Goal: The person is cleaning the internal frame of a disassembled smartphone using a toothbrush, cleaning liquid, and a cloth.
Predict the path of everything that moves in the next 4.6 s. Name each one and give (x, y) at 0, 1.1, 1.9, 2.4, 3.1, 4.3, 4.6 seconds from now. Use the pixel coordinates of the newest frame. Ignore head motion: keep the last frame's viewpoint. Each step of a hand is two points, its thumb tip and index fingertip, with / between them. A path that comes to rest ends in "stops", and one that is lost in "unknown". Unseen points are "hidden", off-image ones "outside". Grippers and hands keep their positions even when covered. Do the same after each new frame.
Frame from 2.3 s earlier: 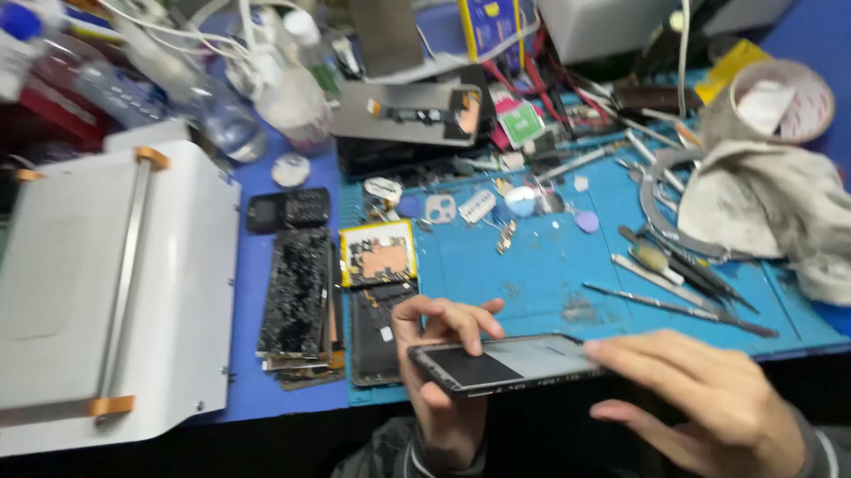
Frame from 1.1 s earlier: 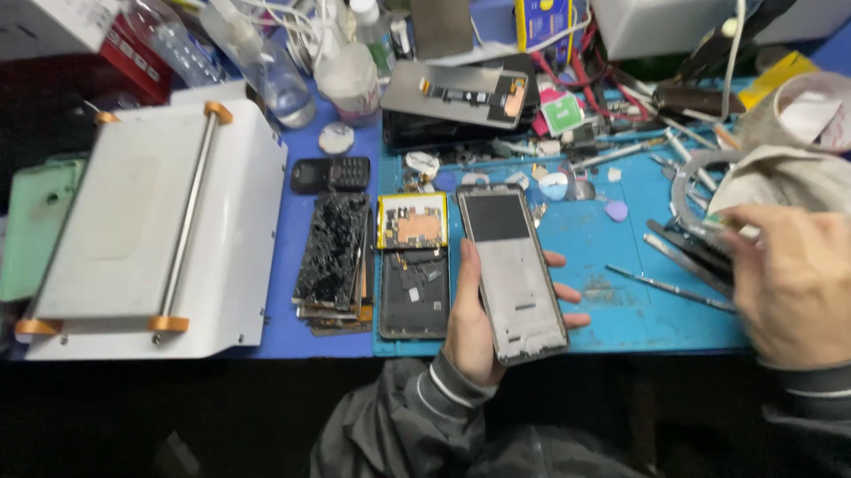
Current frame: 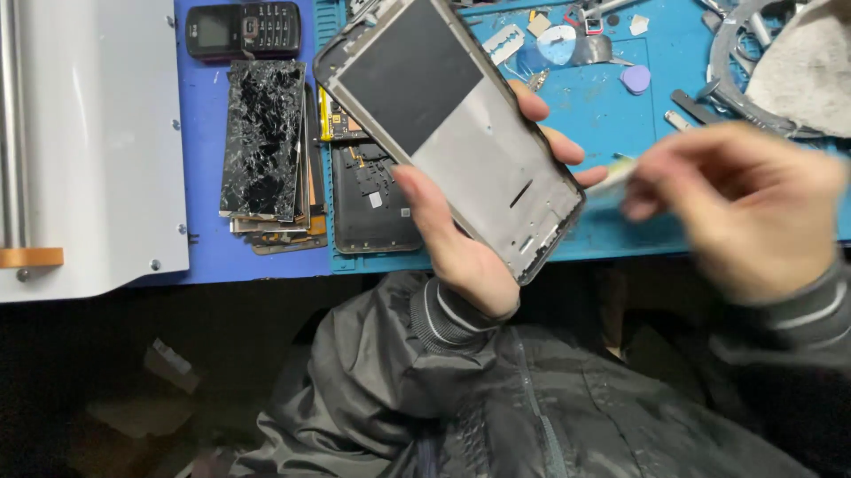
smartphone internal frame: (449, 133) (509, 132) (477, 130) (469, 137) (561, 221) (558, 243) (570, 289)
short toothbrush head: (612, 177) (555, 271) (593, 240) (554, 253) (728, 21) (634, 178) (735, 31)
left hand: (390, 180)/(502, 84) (453, 162)/(560, 102) (415, 162)/(533, 96) (414, 186)/(530, 114) (522, 178)/(598, 176) (513, 199)/(599, 210) (517, 243)/(607, 242)
right hand: (653, 169)/(652, 161) (590, 258)/(580, 251) (635, 227)/(621, 215) (586, 235)/(570, 230) outside/(754, 25) (660, 167)/(654, 154) (780, 17)/(765, 27)

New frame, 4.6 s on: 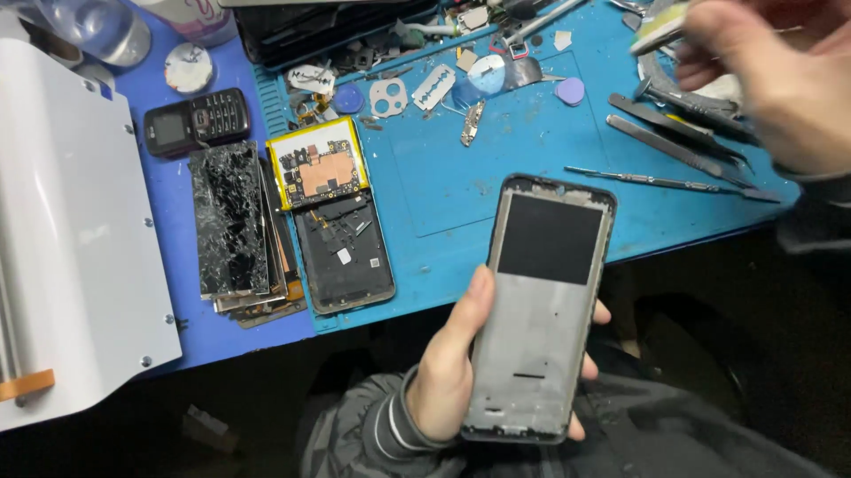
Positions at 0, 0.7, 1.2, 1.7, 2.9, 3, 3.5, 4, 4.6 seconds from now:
smartphone internal frame: (540, 308) (541, 357) (547, 364) stops
short toothbrush head: (661, 28) (579, 263) (500, 263) (537, 255) (507, 257) (485, 254) (485, 264) (528, 258) (517, 258)
left hand: (478, 272)/(572, 253) (488, 322)/(582, 310) (494, 329)/(590, 326) (498, 330)/(590, 326) (492, 333)/(586, 319) (489, 331)/(585, 326) (494, 332)/(592, 332) (493, 331)/(587, 315) (493, 328)/(591, 325)
right hand: (701, 8)/(690, 19) (613, 289)/(599, 260) (526, 267)/(516, 258) (565, 265)/(554, 250) (536, 262)/(527, 246) (507, 256)/(500, 246) (507, 272)/(499, 255) (559, 262)/(545, 247) (547, 261)/(535, 249)

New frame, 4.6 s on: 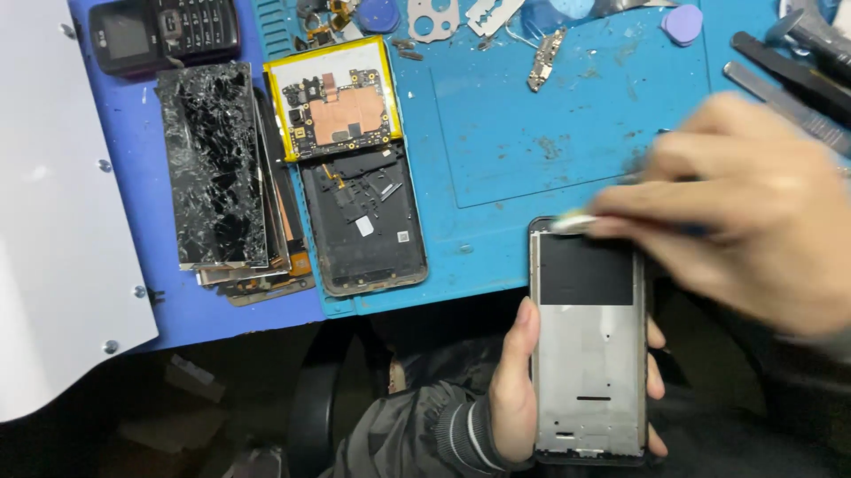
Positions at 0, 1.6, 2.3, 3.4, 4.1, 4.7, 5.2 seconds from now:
smartphone internal frame: (589, 339) (573, 293) (576, 298) (551, 296) (584, 287) (564, 307) (561, 305)
short toothbrush head: (574, 222) (727, 279) (668, 233) (466, 247) (644, 229) (469, 254) (477, 248)
left hand: (527, 297)/(644, 303) (593, 310)/(674, 319) (613, 305)/(677, 304) (615, 305)/(614, 223) (615, 304)/(673, 277) (640, 309)/(645, 271) (641, 312)/(653, 271)
right hand: (612, 229)/(600, 213) (766, 286)/(739, 291) (707, 235)/(694, 221) (497, 251)/(484, 233) (678, 241)/(664, 222) (498, 252)/(487, 237) (509, 254)/(525, 246)

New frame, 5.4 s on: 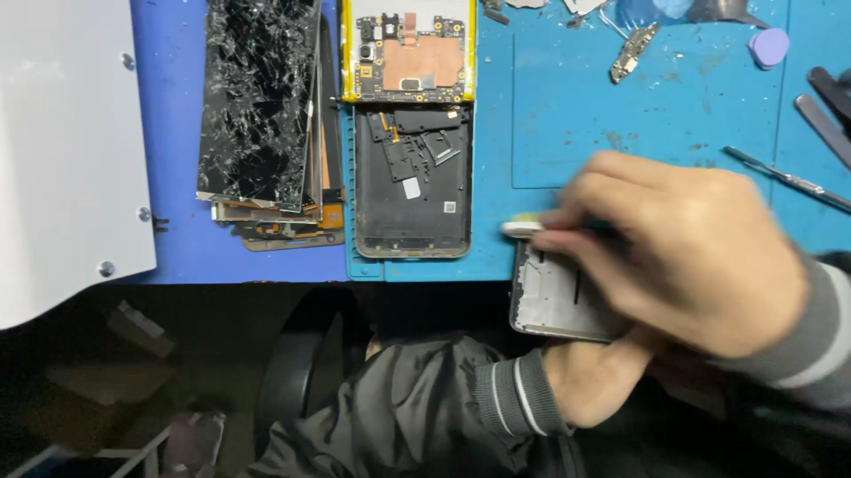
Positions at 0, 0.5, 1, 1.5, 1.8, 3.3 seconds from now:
smartphone internal frame: (572, 295) (607, 292) (631, 297) (599, 296) (598, 296) (649, 297)
short toothbrush head: (524, 226) (603, 235) (810, 266) (627, 245) (607, 260) (850, 260)
left hand: (663, 313)/(671, 261) (665, 315)/(694, 283) (677, 310)/(732, 326) (661, 315)/(685, 307) (661, 323)/(677, 302) (710, 312)/(749, 310)
right hand: (579, 246)/(592, 233) (644, 249)/(653, 245) (774, 277)/(792, 273) (651, 259)/(673, 249) (662, 287)/(676, 277) outside

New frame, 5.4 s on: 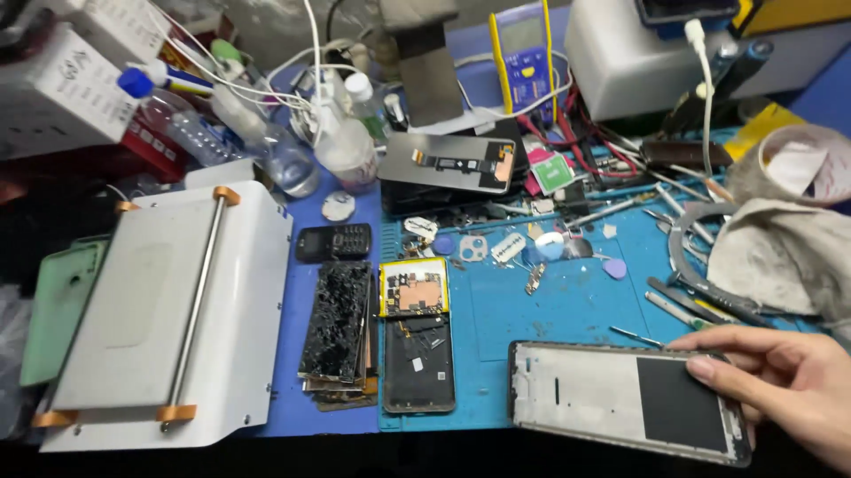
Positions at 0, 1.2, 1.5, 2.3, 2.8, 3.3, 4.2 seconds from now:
smartphone internal frame: (625, 401) (459, 350) (451, 360) (366, 427) (374, 435) (383, 442) (457, 435)
short toothbrush head: (705, 325) (730, 286) (703, 319) stops
off-white cloth: (785, 259) (785, 259) (776, 225) (623, 385) (501, 349) (508, 410) (593, 328)
right hand: (699, 374)/(675, 354) (767, 280)/(785, 266) (840, 208)/outside (625, 426)/(585, 381) (521, 366)/(498, 354) (558, 434)/(518, 422) (648, 364)/(583, 336)

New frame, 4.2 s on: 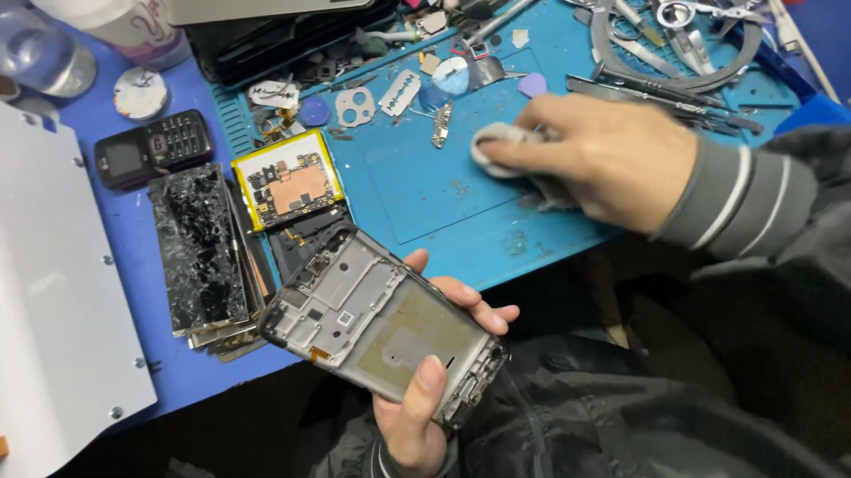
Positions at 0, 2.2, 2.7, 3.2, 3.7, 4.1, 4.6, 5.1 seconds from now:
smartphone internal frame: (383, 328) (398, 277) (426, 241) (483, 203) (479, 236) (499, 231) (485, 211) (485, 211)
off-white cloth: (521, 159) (627, 217) (671, 231) (713, 244) (635, 348) (658, 292) (709, 277) outside
left hand: (436, 363)/(410, 257) (333, 301)/(413, 199) (458, 256)/(413, 174) (571, 201)/(450, 158) (483, 251)/(439, 190) (531, 313)/(522, 247) (453, 357)/(485, 285) (504, 340)/(553, 316)
right hand: (584, 184)/(513, 169) (658, 236)/(589, 199) unknown

